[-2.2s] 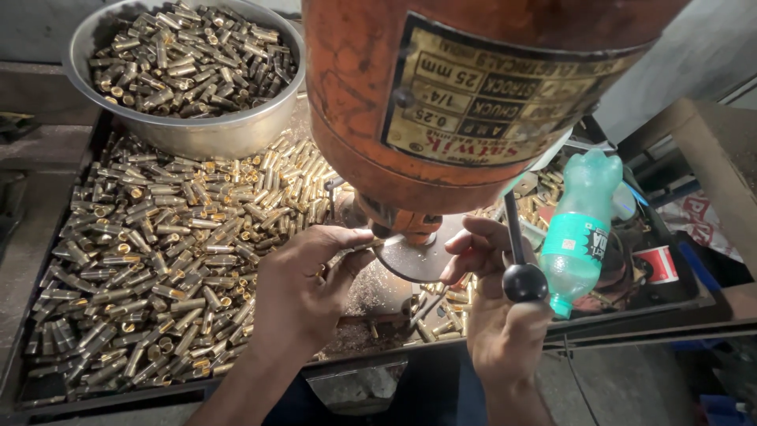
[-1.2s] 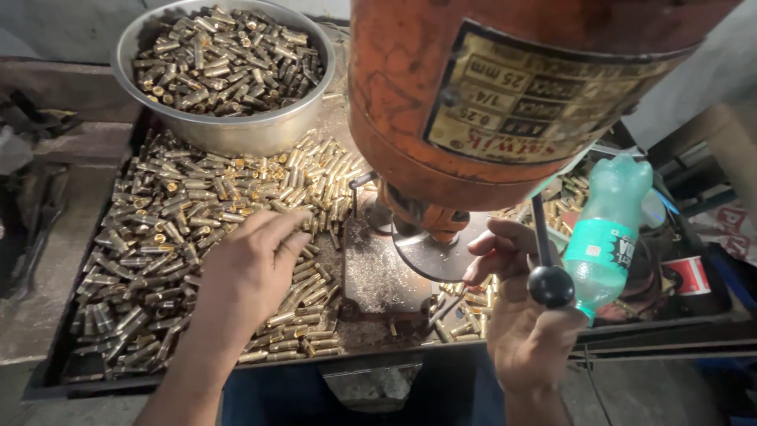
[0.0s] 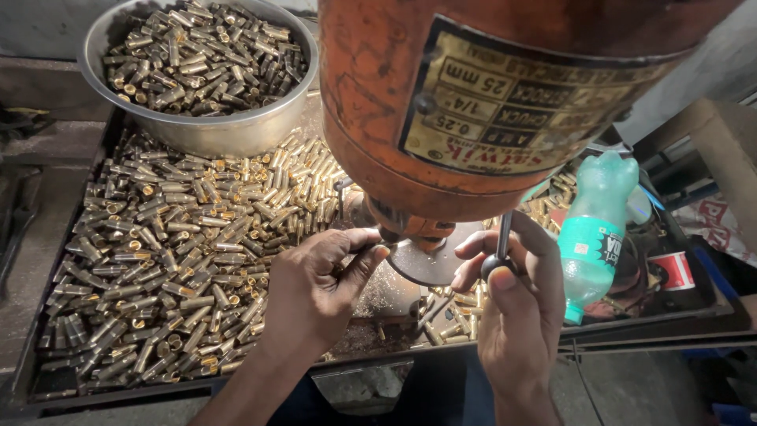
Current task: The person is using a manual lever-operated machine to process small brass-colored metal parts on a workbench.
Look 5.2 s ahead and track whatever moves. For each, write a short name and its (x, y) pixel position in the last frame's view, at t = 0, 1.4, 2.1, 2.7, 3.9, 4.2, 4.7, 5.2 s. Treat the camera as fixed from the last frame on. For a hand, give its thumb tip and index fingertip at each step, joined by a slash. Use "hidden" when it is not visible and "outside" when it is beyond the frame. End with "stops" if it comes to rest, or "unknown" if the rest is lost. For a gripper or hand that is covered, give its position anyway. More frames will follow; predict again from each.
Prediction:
machine lever with black ball knob: (499, 260) (539, 273) (538, 275) (532, 275) (535, 275) (537, 274) (540, 282) (546, 284)
small brass part: hidden hidden (302, 270) (381, 239) (384, 239) (344, 233) hidden hidden
left hand: (382, 253)/(374, 238) (260, 302)/(258, 291) (303, 279)/(296, 257) (375, 248)/(370, 228) (378, 248)/(374, 229) (332, 237)/(340, 234) outside/(179, 11) (222, 138)/(220, 128)
right hand: (510, 270)/(506, 213) (590, 313)/(490, 219) (555, 269)/(487, 222) (603, 333)/(484, 218) (571, 305)/(494, 213) (576, 312)/(495, 217) (582, 319)/(490, 227) (586, 315)/(497, 228)

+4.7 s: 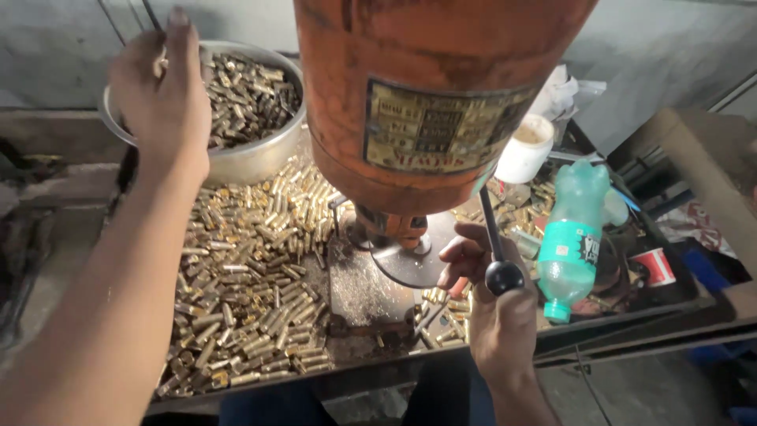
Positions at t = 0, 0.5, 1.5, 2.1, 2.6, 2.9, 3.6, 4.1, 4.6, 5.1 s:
machine lever with black ball knob: (503, 270) (508, 271) (505, 269) (502, 267) (475, 255) (471, 250) (503, 267) stops
left hand: (180, 33)/(198, 73) (233, 170)/(231, 162) (308, 233)/(313, 215) (370, 253)/(365, 236) (372, 254)/(367, 238) (372, 255)/(367, 238) (358, 256)/(356, 235) (292, 248)/(291, 233) (304, 243)/(289, 236) (362, 255)/(359, 238)
right hand: (530, 292)/(464, 229) (533, 289)/(470, 230) (531, 292)/(465, 230) (548, 298)/(464, 222) (485, 262)/(476, 213) (477, 254)/(475, 210) (524, 281)/(466, 223) (520, 274)/(465, 223) (521, 288)/(462, 223) (532, 285)/(463, 228)

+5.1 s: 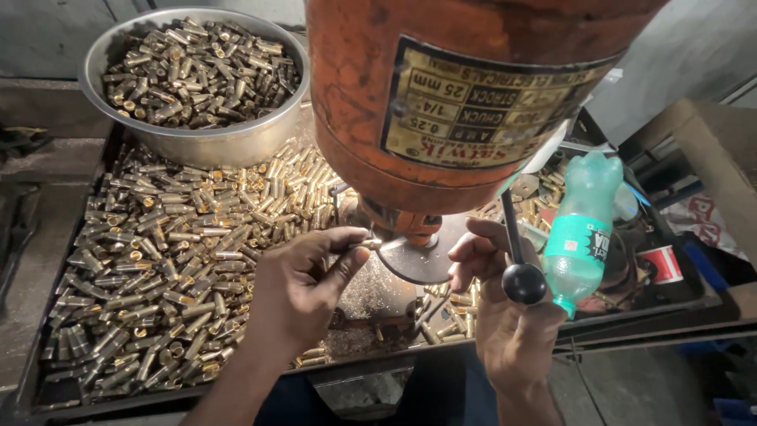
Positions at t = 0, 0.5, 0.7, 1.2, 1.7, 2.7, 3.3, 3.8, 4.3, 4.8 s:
machine lever with black ball knob: (523, 275) (504, 268) (486, 257) (480, 252) (519, 272) (518, 273) (519, 274) (504, 272) (482, 259) (518, 274)
small brass part: hidden hidden hidden hidden hidden hidden (365, 242) (376, 247) (379, 248) (371, 248)
left hand: (364, 254)/(360, 234) (376, 252)/(368, 238) (376, 254)/(369, 239) (375, 254)/(370, 239) (367, 252)/(368, 236) (271, 261)/(276, 263) (360, 255)/(361, 236) (374, 255)/(368, 242) (376, 258)/(370, 242) (369, 256)/(368, 238)
right hand: (562, 301)/(477, 227) (524, 283)/(485, 221) (495, 269)/(490, 218) (487, 260)/(483, 217) (544, 293)/(481, 222) (544, 304)/(479, 223) (563, 306)/(483, 222) (524, 285)/(482, 224) (493, 267)/(484, 217) (551, 289)/(479, 221)

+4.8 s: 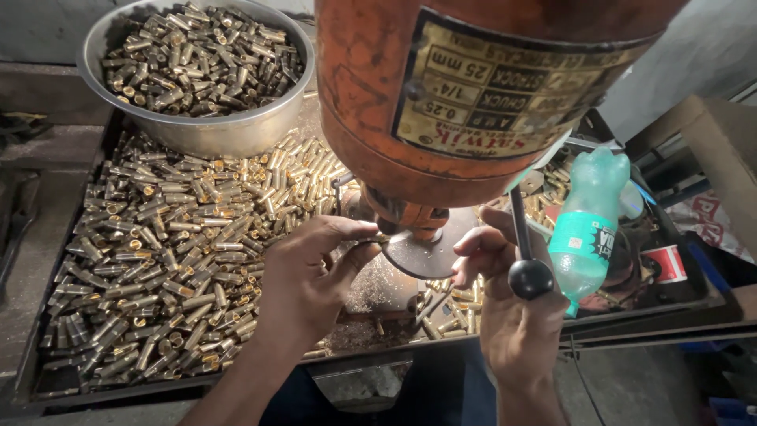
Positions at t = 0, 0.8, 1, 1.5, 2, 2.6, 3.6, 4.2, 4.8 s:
machine lever with black ball knob: (529, 270) (533, 267) (532, 266) (537, 272) (531, 275) (503, 224) (526, 273) stops
small brass part: hidden hidden hidden (366, 234) (379, 239) (386, 241) (337, 228) hidden hidden
left hand: (375, 247)/(375, 229) (292, 244)/(298, 248) (291, 249)/(292, 250) (362, 245)/(365, 228) (376, 249)/(371, 229) (383, 245)/(374, 233) (313, 227)/(319, 226) (305, 268)/(293, 261) (370, 252)/(369, 234)
right hand: (565, 286)/(490, 215) (574, 300)/(492, 215) (574, 299)/(493, 214) (628, 235)/(495, 192) (570, 217)/(492, 211) (509, 235)/(486, 201) (596, 332)/(472, 215) (629, 305)/(474, 218) (610, 325)/(461, 229)

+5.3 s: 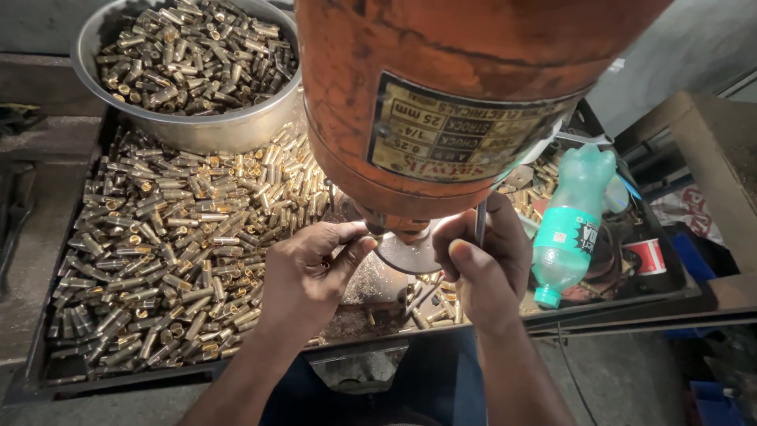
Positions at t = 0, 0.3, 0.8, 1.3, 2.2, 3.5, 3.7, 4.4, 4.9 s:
machine lever with black ball knob: (480, 232) (476, 231) (504, 270) (505, 266) (506, 267) (490, 250) (503, 267) stops
left hand: (370, 245)/(364, 228) (371, 247)/(364, 230) (362, 246)/(363, 231) (308, 262)/(305, 248) (356, 245)/(355, 227) (371, 240)/(365, 225) (357, 245)/(358, 229) (288, 257)/(292, 255) (352, 241)/(349, 224)
right hand: (463, 243)/(462, 206) (455, 233)/(455, 206) (512, 255)/(448, 229) (552, 308)/(445, 225) (518, 283)/(445, 227) (486, 267)/(448, 223) (522, 308)/(458, 211) (522, 307)/(453, 209) (550, 329)/(456, 211)

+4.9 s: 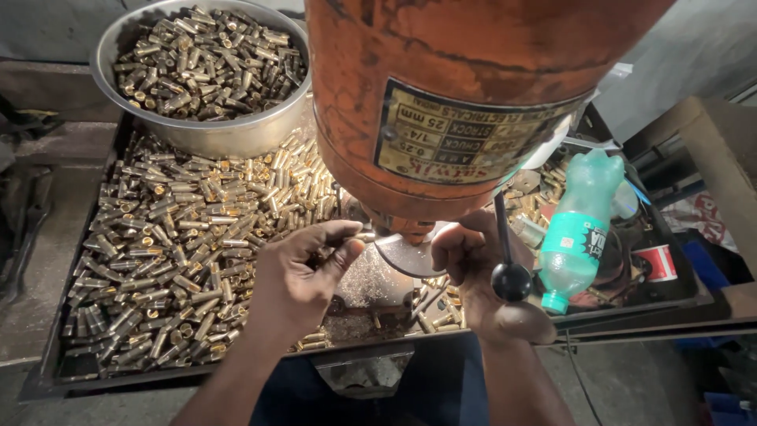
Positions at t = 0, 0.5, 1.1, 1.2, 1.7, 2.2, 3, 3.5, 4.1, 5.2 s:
machine lever with black ball knob: (510, 272) (507, 273) (480, 234) (478, 233) (508, 273) (508, 270) (507, 270) (489, 264) (477, 233) (506, 274)
small brass part: (363, 237) (376, 239) (379, 240) (378, 240) (367, 238) hidden hidden hidden hidden hidden
small brass part: hidden hidden hidden hidden hidden hidden (361, 236) (377, 241) (378, 243) hidden
left hand: (360, 245)/(357, 228) (374, 246)/(367, 231) (375, 247)/(368, 230) (375, 248)/(368, 232) (366, 247)/(365, 231) (296, 253)/(290, 251) (358, 245)/(356, 229) (375, 246)/(369, 231) (374, 248)/(370, 233) (264, 96)/(247, 83)
right hand: (558, 335)/(464, 216) (536, 279)/(469, 214) (462, 254)/(459, 216) (457, 247)/(457, 214) (536, 327)/(469, 210) (527, 313)/(471, 206) (537, 314)/(467, 210) (477, 269)/(458, 218) (453, 252)/(452, 231) (443, 265)/(450, 214)

